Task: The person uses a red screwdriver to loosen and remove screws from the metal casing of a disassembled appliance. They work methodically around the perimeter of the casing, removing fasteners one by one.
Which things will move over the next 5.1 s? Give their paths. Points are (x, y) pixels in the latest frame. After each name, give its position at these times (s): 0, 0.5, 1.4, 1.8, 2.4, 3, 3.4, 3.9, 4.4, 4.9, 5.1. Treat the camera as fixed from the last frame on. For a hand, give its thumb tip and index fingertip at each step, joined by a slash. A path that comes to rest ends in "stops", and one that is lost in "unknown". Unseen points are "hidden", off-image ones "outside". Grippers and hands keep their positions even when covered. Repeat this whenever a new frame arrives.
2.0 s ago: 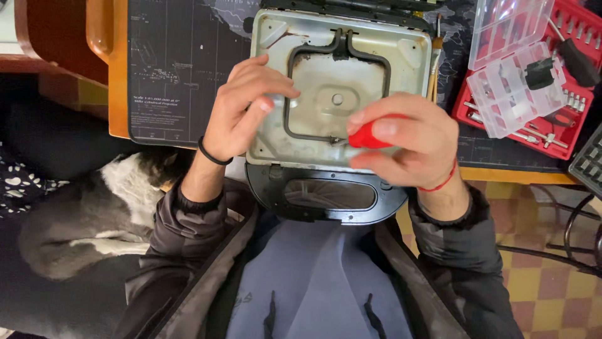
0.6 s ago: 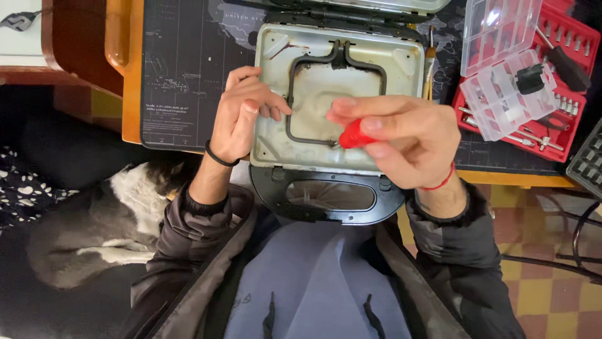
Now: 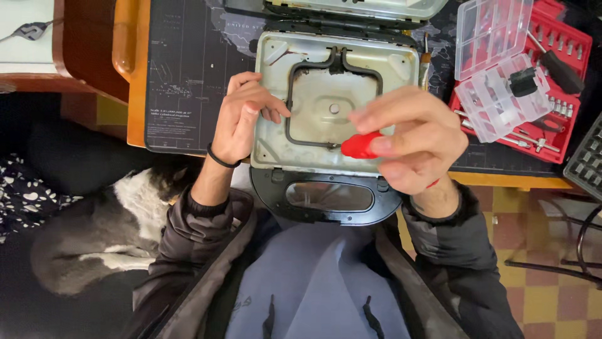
red-handled screwdriver: (359, 146) (359, 137) (358, 140) (366, 140) (354, 138) (367, 134) (366, 144) (375, 134) (356, 140) (358, 142) (365, 139)
right hand: (387, 166)/(377, 145) (376, 144)/(382, 131) (339, 159)/(372, 136) (355, 166)/(381, 139) (368, 147)/(362, 138) (351, 153)/(376, 134) (361, 173)/(382, 146) (362, 163)/(403, 132) (373, 142)/(365, 137) (360, 155)/(368, 133) (360, 149)/(375, 130)

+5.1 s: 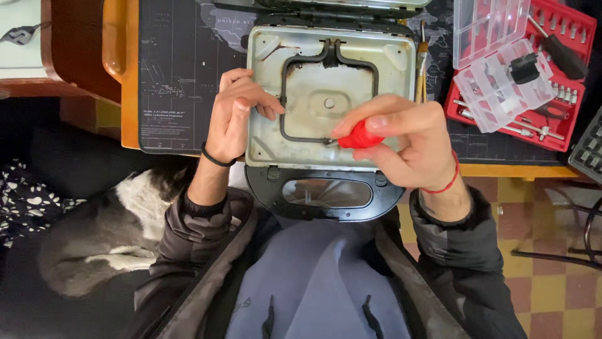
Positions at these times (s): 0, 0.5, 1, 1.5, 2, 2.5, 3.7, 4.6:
red-handled screwdriver: (357, 137) (350, 146) (363, 138) (464, 135) (598, 161) outside (573, 115) (590, 111)
left hand: (240, 101)/(283, 114) (239, 100)/(282, 113) (241, 100)/(283, 113) (225, 99)/(273, 111) (217, 99)/(252, 102) (210, 97)/(242, 107) (205, 102)/(240, 114) (217, 100)/(250, 114)
right hand: (353, 146)/(366, 126) (347, 160)/(357, 139) (350, 150)/(371, 126) (491, 159)/(517, 122) outside outside (548, 115)/(594, 96) (571, 110)/outside

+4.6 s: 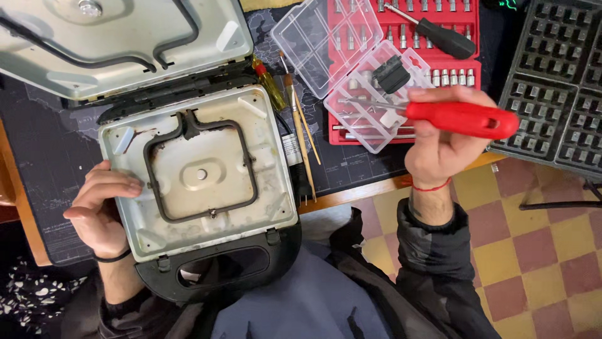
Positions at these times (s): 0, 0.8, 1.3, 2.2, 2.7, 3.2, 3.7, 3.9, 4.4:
red-handled screwdriver: (442, 116) (361, 137) (257, 190) (167, 231) (152, 227) (147, 231) (102, 264) (73, 284) (66, 282)
left hand: (65, 217)/(137, 197) (168, 206)/(166, 193) (183, 215)/(183, 210) (155, 231)/(153, 237) (137, 239)/(159, 236) (139, 246)/(156, 239) (136, 244)/(148, 247) (136, 243)/(148, 251) (142, 244)/(157, 244)
right hand: (422, 121)/(460, 88) (354, 152)/(378, 109) (247, 210)/(268, 159) (154, 248)/(148, 226) (148, 241)/(140, 236) (139, 248)/(136, 237) (144, 256)/(27, 269) (105, 279)/(40, 280) (109, 303)/(31, 283)

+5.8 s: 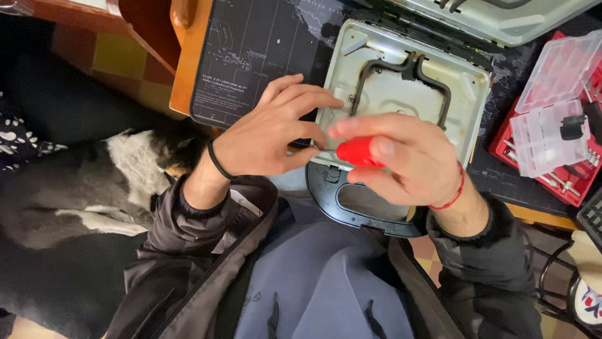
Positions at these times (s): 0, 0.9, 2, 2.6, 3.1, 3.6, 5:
red-handled screwdriver: (357, 152) (368, 138) (411, 120) stops
left hand: (318, 149)/(325, 150) (326, 147)/(318, 152) (302, 120)/(306, 140) (326, 137)/(310, 146) (323, 138)/(307, 149) (327, 142)/(314, 150) (319, 127)/(304, 151)
right hand: (349, 175)/(374, 149) (348, 159)/(387, 116) (391, 128)/(438, 93) (395, 127)/(438, 94) stops

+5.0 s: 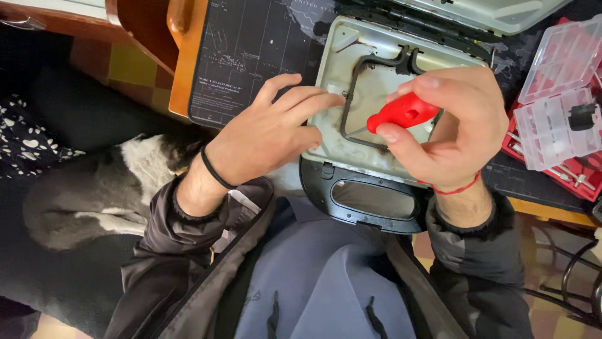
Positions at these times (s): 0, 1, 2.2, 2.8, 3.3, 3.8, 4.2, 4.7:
red-handled screwdriver: (398, 114) (399, 115) (400, 115) (399, 114) (399, 119) (377, 140) (370, 150) (372, 149)
left hand: (311, 124)/(296, 148) (317, 135)/(303, 145) (321, 134)/(307, 142) (312, 125)/(300, 151) (322, 135)/(300, 150) (311, 143)/(310, 148) (309, 147)/(312, 152) (314, 147)/(310, 152)
right hand: (382, 123)/(417, 85) (383, 124)/(422, 86) (383, 124)/(421, 87) (385, 123)/(420, 85) (386, 127)/(425, 88) (365, 161)/(404, 129) (360, 174)/(388, 149) (363, 172)/(393, 149)

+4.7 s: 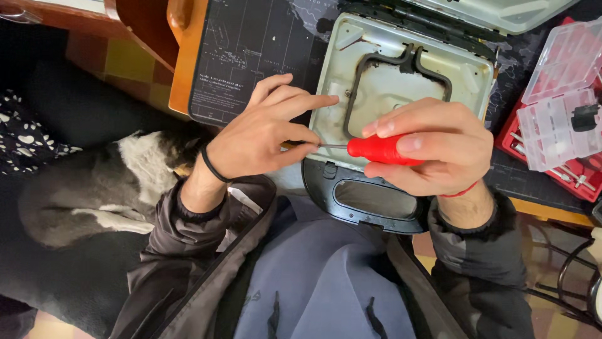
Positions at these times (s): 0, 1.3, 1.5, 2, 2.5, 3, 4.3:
red-handled screwdriver: (378, 149) (385, 145) (379, 144) (386, 140) (390, 141) (400, 145) (369, 149)
left hand: (318, 146)/(313, 150) (325, 143)/(313, 148) (325, 143)/(314, 146) (319, 133)/(313, 143) (322, 127)/(313, 142) (325, 128)/(313, 149) (317, 136)/(313, 147)
right hand: (368, 171)/(400, 149) (372, 162)/(411, 140) (363, 161)/(397, 139) (373, 156)/(416, 132) (375, 157)/(420, 135) (384, 163)/(431, 137) (352, 177)/(395, 142)

